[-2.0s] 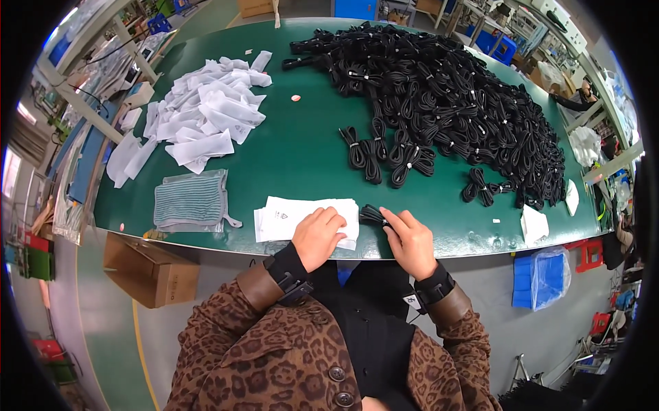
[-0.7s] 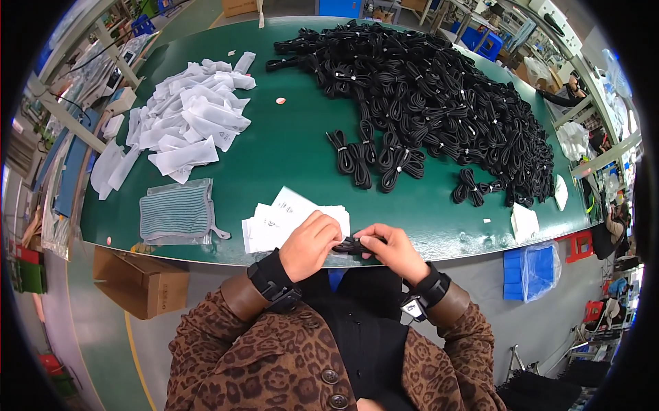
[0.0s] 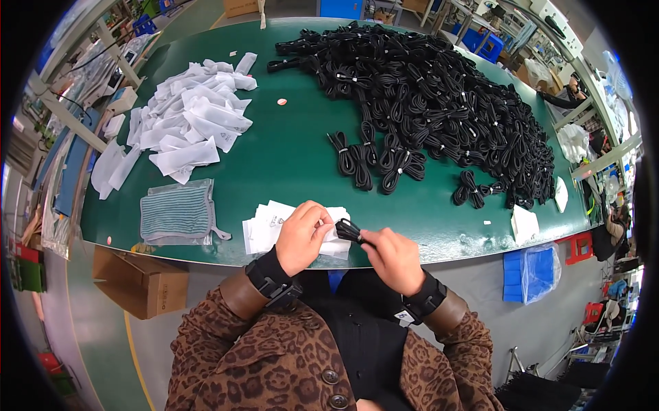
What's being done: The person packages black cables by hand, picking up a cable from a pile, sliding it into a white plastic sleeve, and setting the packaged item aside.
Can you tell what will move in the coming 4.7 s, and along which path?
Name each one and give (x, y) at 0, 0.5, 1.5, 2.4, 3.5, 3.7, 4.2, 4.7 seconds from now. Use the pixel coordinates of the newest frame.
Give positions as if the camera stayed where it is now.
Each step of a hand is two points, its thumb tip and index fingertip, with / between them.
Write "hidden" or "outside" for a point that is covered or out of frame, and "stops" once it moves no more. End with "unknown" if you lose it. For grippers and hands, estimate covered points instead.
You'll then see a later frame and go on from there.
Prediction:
coiled black cable: (396, 173) (396, 173) (396, 173) (396, 173) (365, 242) (366, 235) (362, 222) hidden
white plastic sleeve: (292, 218) (289, 216) (332, 234) (252, 143) stops
white plastic sleeve: hidden hidden hidden (324, 231) (304, 206) (297, 213) (332, 235) (302, 184)
left hand: (327, 226)/(326, 223) (327, 231)/(325, 227) (335, 229)/(331, 225) (315, 220)/(316, 204) (336, 240)/(336, 238) (337, 237)/(337, 234) (344, 225)/(339, 222) (279, 162)/(284, 162)
right hand: (367, 244)/(366, 229) (364, 252)/(356, 237) (361, 239)/(362, 225) (408, 183)/(399, 168) (361, 247)/(357, 231) (362, 242)/(360, 226) (356, 234)/(359, 214) (380, 208)/(380, 190)

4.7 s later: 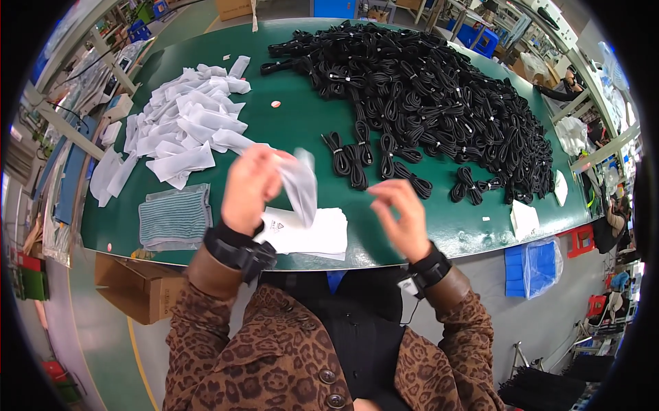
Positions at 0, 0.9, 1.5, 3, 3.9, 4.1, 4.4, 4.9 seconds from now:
coiled black cable: (415, 181) (364, 233) (370, 244) hidden hidden hidden hidden hidden
coiled black cable: (355, 167) (355, 167) (355, 167) (355, 167) (389, 208) (378, 219) (358, 231) (367, 231)
white plastic sleeve: (299, 185) (270, 133) stops
white plastic sleeve: (307, 231) (286, 222) (289, 226) (323, 185) (236, 165) stops
white plastic sleeve: hidden hidden hidden (312, 231) (312, 231) (286, 229) (285, 229) (294, 218)
left hand: (275, 164)/(280, 164) (334, 235)/(329, 232) (335, 241)/(338, 237) (294, 158)/(304, 155) (339, 241)/(337, 234) (336, 236)/(334, 230) (332, 229)/(328, 226) (340, 237)/(341, 233)
right hand: (378, 207)/(378, 189) (383, 247)/(378, 226) (375, 246)/(370, 238) (357, 199)/(348, 180) (394, 220)/(397, 206) (387, 233)/(386, 214) (379, 246)/(364, 230) (365, 240)/(363, 223)

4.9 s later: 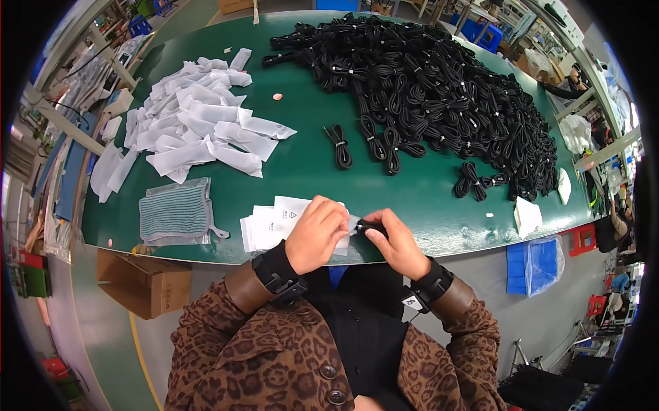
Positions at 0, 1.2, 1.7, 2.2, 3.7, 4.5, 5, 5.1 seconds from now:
coiled black cable: (391, 151) (403, 180) (367, 230) (368, 238) hidden hidden hidden hidden
coiled black cable: (412, 149) (412, 149) (412, 149) (412, 149) (370, 221) (364, 235) (356, 207) (351, 198)
white plastic sleeve: (295, 214) (232, 140) stops
white plastic sleeve: hidden (283, 226) (284, 224) (297, 212) (257, 112) stops
white plastic sleeve: hidden hidden hidden hidden (282, 225) (292, 212) (330, 222) (329, 227)
left hand: (341, 233)/(342, 229) (338, 236)/(337, 226) (336, 231)/(333, 227) (341, 239)/(341, 234) (336, 231)/(333, 226) (334, 234)/(333, 230) (333, 215)/(331, 211) (331, 207)/(327, 205)
right hand: (366, 236)/(364, 218) (403, 194)/(409, 184) (383, 246)/(379, 228) (372, 239)/(365, 230) (375, 234)/(375, 212) (366, 238)/(361, 224) (360, 222)/(360, 204) (361, 216)/(360, 193)

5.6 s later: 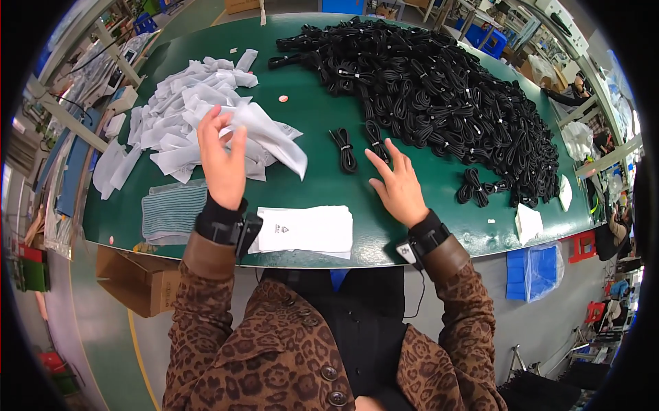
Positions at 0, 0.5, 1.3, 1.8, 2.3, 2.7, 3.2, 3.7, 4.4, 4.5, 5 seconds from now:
coiled black cable: (376, 142) (398, 178) (367, 249) (359, 237) hidden hidden hidden hidden hidden hidden hidden
coiled black cable: (345, 149) (345, 149) (345, 149) (345, 149) (345, 149) (345, 149) (337, 158) (372, 204) (368, 236) stops
white plastic sleeve: (270, 137) (288, 137) stops
white plastic sleeve: (304, 228) (304, 228) (298, 217) (293, 230) (325, 195) (262, 126) stops
white plastic sleeve: hidden hidden hidden hidden (326, 232) (326, 232) (326, 232) (326, 232) (290, 227) stops
left hand: (260, 140)/(257, 127) (342, 244)/(341, 235) (339, 236)/(337, 231) (343, 230)/(343, 225) (305, 174)/(310, 173) (314, 178)/(319, 144) (334, 193)/(344, 176) (337, 226)/(340, 211) (335, 233)/(333, 230) (337, 234)/(335, 231) (347, 236)/(348, 231)
right hand: (373, 178)/(371, 157) (402, 197)/(402, 179) (384, 254)/(374, 238) (367, 241)/(361, 230) (365, 216)/(364, 199) (375, 211)/(368, 196) (377, 216)/(373, 195) (379, 225)/(377, 203) (380, 246)/(381, 235) (378, 248)/(379, 236) (373, 241)/(369, 228)

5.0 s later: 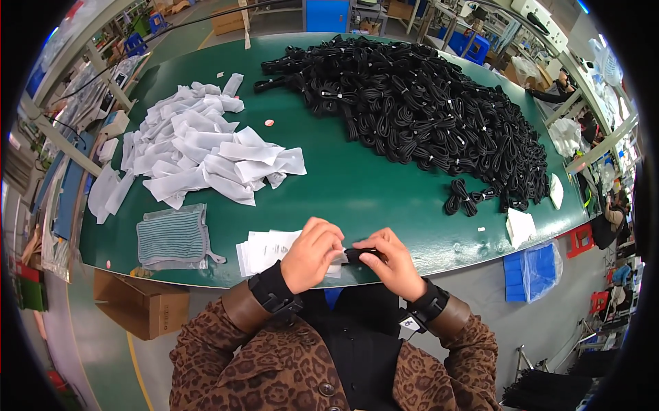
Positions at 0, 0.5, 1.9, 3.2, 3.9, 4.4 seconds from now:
white plastic sleeve: (280, 249) (287, 173) hidden hidden hidden hidden
small bunch of black cables: (463, 197) (463, 197) (446, 200) (420, 201) hidden hidden
large bunch of black cables: hidden (401, 116) (401, 116) (409, 115) (403, 169) (410, 186)
left hand: (337, 254)/(337, 250) (255, 151)/(265, 152) (216, 164)/(229, 139) (294, 286)/(287, 245) (294, 280)/(288, 241) (290, 277)/(287, 238)
right hand: (363, 257)/(359, 246) (384, 224)/(384, 211) (437, 222)/(441, 197) (404, 107)/(414, 88) (392, 175)/(395, 144) (419, 240)/(438, 207)

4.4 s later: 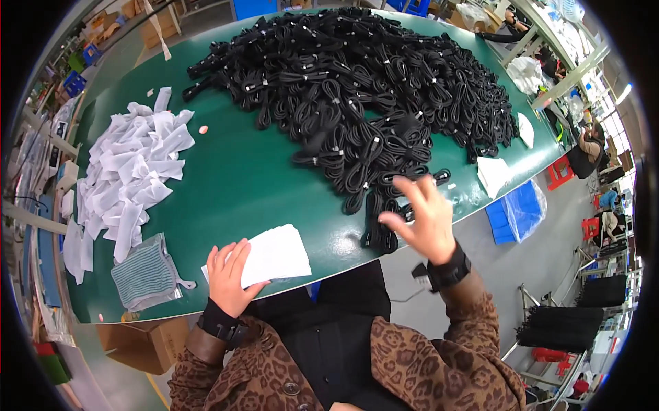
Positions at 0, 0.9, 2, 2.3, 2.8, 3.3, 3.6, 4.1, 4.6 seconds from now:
coiled black cable: (384, 232) (375, 225) (322, 233) (310, 246) (324, 250) (319, 233) (318, 232) hidden hidden
white plastic sleeve: (272, 256) (272, 256) (246, 259) (243, 258) (246, 240) (281, 253) (287, 255) (282, 257) (210, 187)
left hand: (264, 282)/(249, 245) (261, 278)/(246, 240) (292, 248)/(287, 245) (287, 245)/(283, 242) (293, 257)/(294, 254) (283, 241)/(276, 238) (285, 243)/(276, 243) (279, 225)/(290, 228) (164, 191)/(169, 178)
right hand: (384, 218)/(398, 178) (368, 238)/(383, 221) (344, 245)/(327, 228) (340, 256)/(311, 239) (326, 257)/(312, 241) (317, 243)/(316, 224) (315, 246)/(326, 227) (299, 259)/(291, 242) (358, 205)/(356, 190)

